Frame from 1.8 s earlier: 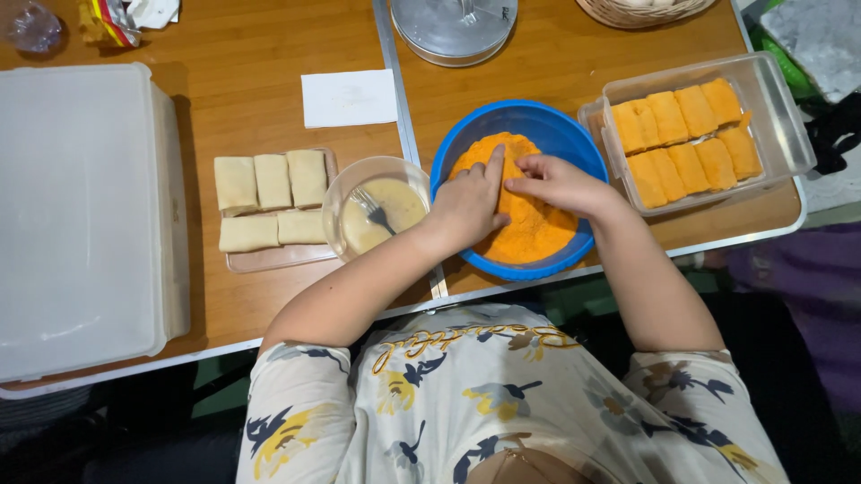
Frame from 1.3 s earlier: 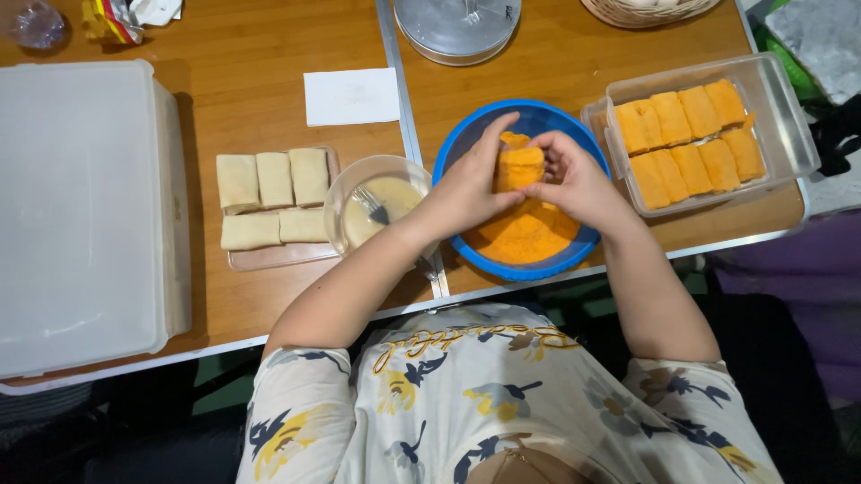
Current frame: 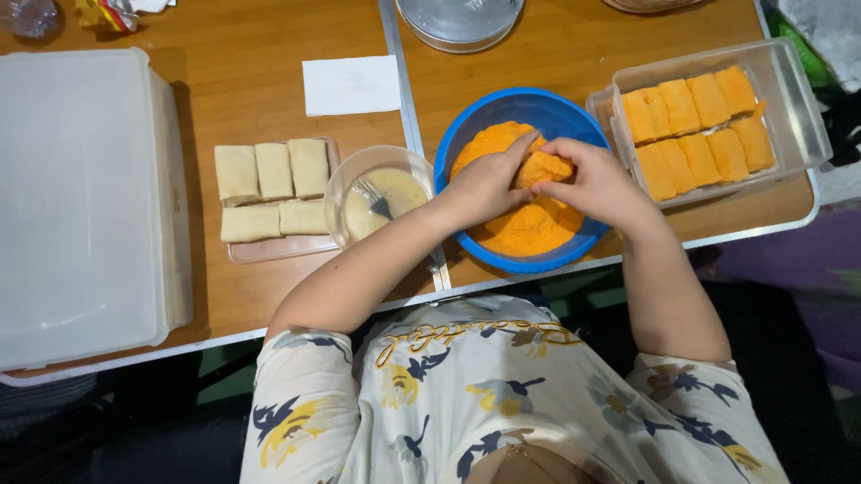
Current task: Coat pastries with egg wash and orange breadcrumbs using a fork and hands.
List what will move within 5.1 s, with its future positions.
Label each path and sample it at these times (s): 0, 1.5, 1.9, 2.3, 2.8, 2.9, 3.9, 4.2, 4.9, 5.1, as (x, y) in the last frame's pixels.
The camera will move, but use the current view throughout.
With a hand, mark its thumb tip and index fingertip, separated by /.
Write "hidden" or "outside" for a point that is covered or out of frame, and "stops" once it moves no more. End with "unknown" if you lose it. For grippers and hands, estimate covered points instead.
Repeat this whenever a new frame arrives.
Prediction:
orange breadcrumb-coated pastry roll: (541, 169) (534, 166) (541, 173) (545, 170) (541, 172) (546, 162) (542, 166) (522, 186) (515, 164) (520, 163)
left hand: (531, 196)/(536, 129) (517, 176)/(530, 129) (525, 189)/(541, 139) (513, 181)/(526, 121) (506, 174)/(519, 124) (516, 188)/(522, 122) (533, 178)/(542, 170) (535, 199)/(543, 176) (518, 147)/(526, 154) (518, 147)/(528, 148)
right hand: (538, 188)/(535, 158) (526, 186)/(533, 154) (530, 192)/(534, 154) (539, 184)/(541, 155) (534, 187)/(535, 159) (542, 173)/(545, 147) (559, 156)/(550, 142) (528, 177)/(514, 159) (527, 221)/(525, 176) (536, 215)/(527, 188)

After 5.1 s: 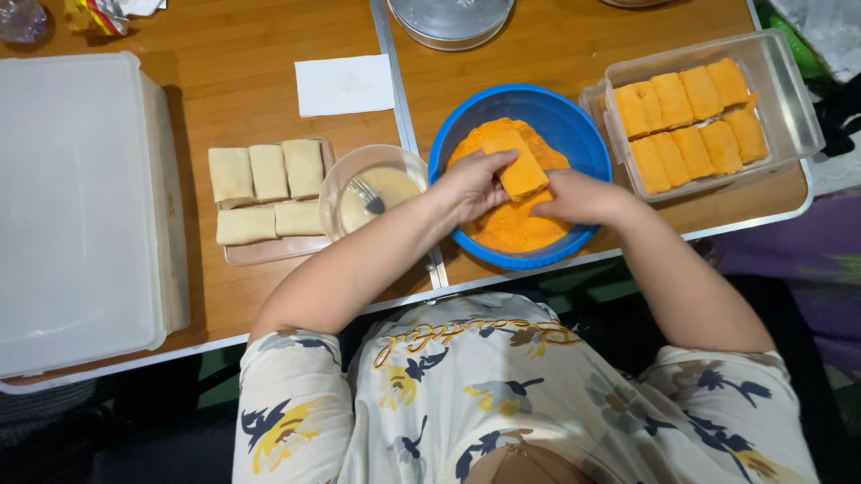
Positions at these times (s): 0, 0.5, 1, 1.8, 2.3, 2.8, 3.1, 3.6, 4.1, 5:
left hand: (512, 149)/(523, 150) (507, 148)/(530, 153) (485, 132)/(530, 142) (478, 130)/(527, 142) (483, 135)/(531, 144) (479, 131)/(531, 139) (481, 133)/(534, 140) (486, 132)/(529, 142) (483, 130)/(535, 139) (517, 191)/(532, 141)
right hand: (532, 216)/(523, 190) (543, 157)/(536, 150) (516, 175)/(518, 125) (506, 194)/(511, 132) (502, 204)/(502, 152) (511, 242)/(513, 180) (520, 237)/(516, 176) (516, 199)/(514, 139) (522, 213)/(522, 155) (528, 174)/(529, 139)

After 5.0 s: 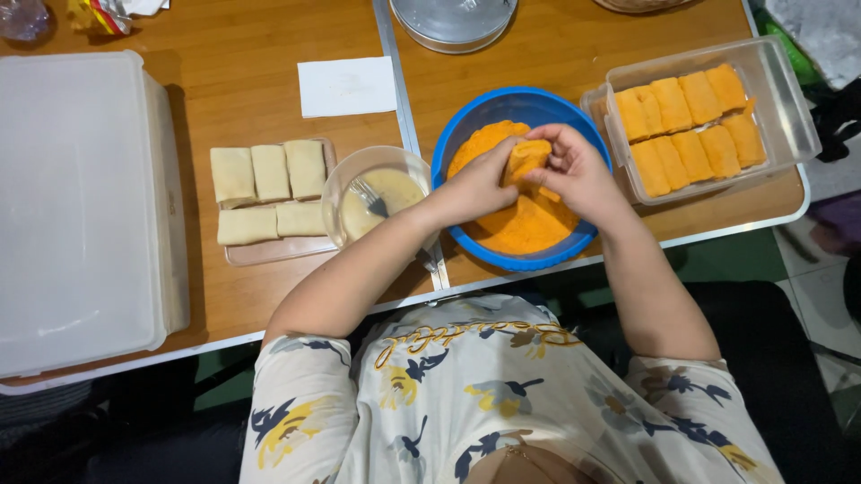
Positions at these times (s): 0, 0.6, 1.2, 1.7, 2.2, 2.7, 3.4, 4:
orange breadcrumb-coated pastry roll: (527, 163) (525, 167) (540, 159) (516, 166) (503, 169) stops
left hand: (517, 191)/(532, 141) (521, 193)/(527, 143) (503, 176)/(502, 127) (497, 133)/(536, 146) (475, 124)/(524, 141) (476, 132)/(520, 141) (483, 137)/(528, 137) (484, 134)/(532, 140)
right hand: (528, 174)/(529, 139) (528, 194)/(528, 144) (540, 172)/(540, 151) (526, 198)/(522, 175) (529, 187)/(525, 157) (541, 178)/(535, 173) (516, 199)/(527, 141) (502, 207)/(518, 145)

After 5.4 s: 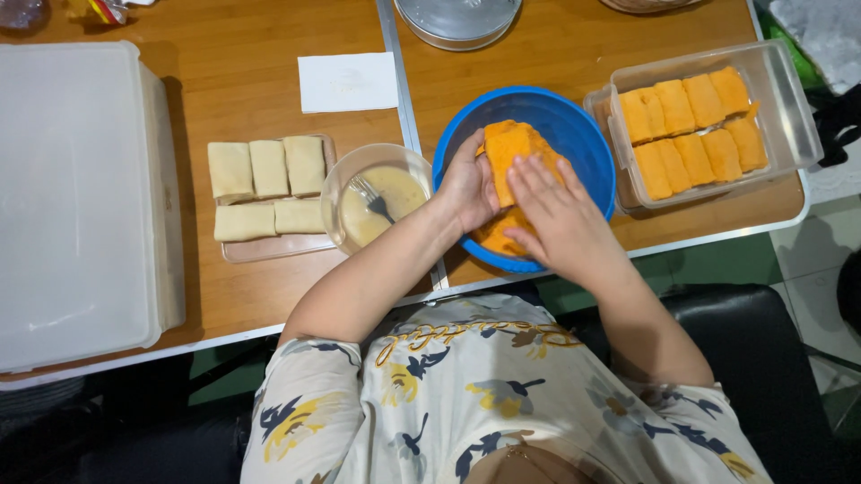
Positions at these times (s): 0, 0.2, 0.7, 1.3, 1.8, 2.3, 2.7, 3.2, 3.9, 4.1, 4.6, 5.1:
left hand: (482, 131)/(530, 137) (485, 130)/(531, 134) (481, 129)/(531, 134) (463, 124)/(509, 125) (466, 127)/(514, 128) (479, 131)/(524, 132) (478, 132)/(524, 128) (472, 130)/(523, 136) (478, 134)/(524, 142) (478, 142)/(525, 144) (474, 135)/(526, 138) (474, 134)/(526, 137)
right hand: (508, 231)/(513, 172) (508, 217)/(518, 151) (500, 205)/(507, 145) (517, 228)/(524, 187) (536, 200)/(539, 186) (518, 178)/(507, 159) (535, 177)/(520, 137) (497, 222)/(497, 166) (498, 209)/(493, 159) (495, 200)/(489, 153) (497, 215)/(505, 161) (505, 234)/(511, 174)

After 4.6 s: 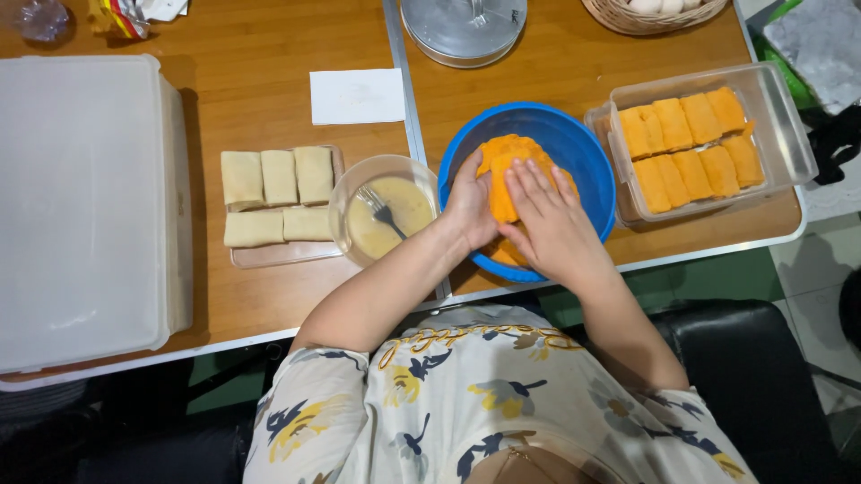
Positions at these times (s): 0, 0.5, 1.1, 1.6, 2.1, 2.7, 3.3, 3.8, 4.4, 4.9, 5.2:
orange breadcrumb-coated pastry roll: (510, 187) (510, 183) (511, 196) (517, 191) (520, 190) (520, 189) (525, 201) (533, 194) (544, 179) (545, 189) (542, 195)
left hand: (480, 149)/(530, 152) (480, 148)/(531, 152) (484, 156)/(534, 164) (486, 155)/(535, 158) (486, 153)/(537, 156) (487, 154)/(537, 156) (482, 148)/(518, 155) (483, 149)/(518, 153) (520, 164)/(542, 169) (519, 166)/(532, 166) (509, 159)/(524, 159)
right hand: (501, 227)/(510, 174) (509, 245)/(516, 187) (497, 233)/(505, 177) (517, 217)/(537, 158) (556, 190)/(547, 172) (533, 189)/(530, 159) (530, 211)/(532, 171) (542, 200)/(544, 164) (532, 199)/(543, 160) (531, 206)/(535, 177) (545, 195)/(545, 179)

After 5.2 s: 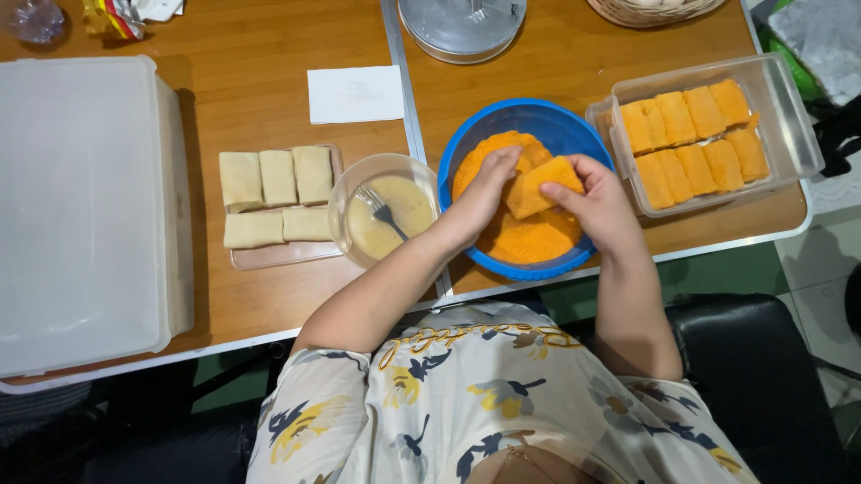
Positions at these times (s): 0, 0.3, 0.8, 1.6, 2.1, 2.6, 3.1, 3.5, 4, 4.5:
orange breadcrumb-coated pastry roll: (542, 187) (535, 187) (522, 177) (515, 176) (515, 174) (521, 179) (527, 182) (523, 180) (518, 178) (519, 173)
left hand: (508, 151)/(524, 151) (509, 150)/(541, 165) (504, 154)/(533, 154) (487, 151)/(528, 148) (504, 156)/(521, 154) (500, 158)/(529, 154) (505, 159)/(540, 158) (500, 156)/(532, 152) (496, 153)/(535, 149) (488, 150)/(533, 144)
right hand: (545, 187)/(545, 170) (534, 182)/(530, 168) (542, 181)/(537, 143) (535, 199)/(538, 151) (517, 228)/(522, 194) (542, 167)/(546, 160) (539, 155)/(529, 143) (524, 182)/(532, 132) (504, 215)/(517, 153) (513, 214)/(529, 152)

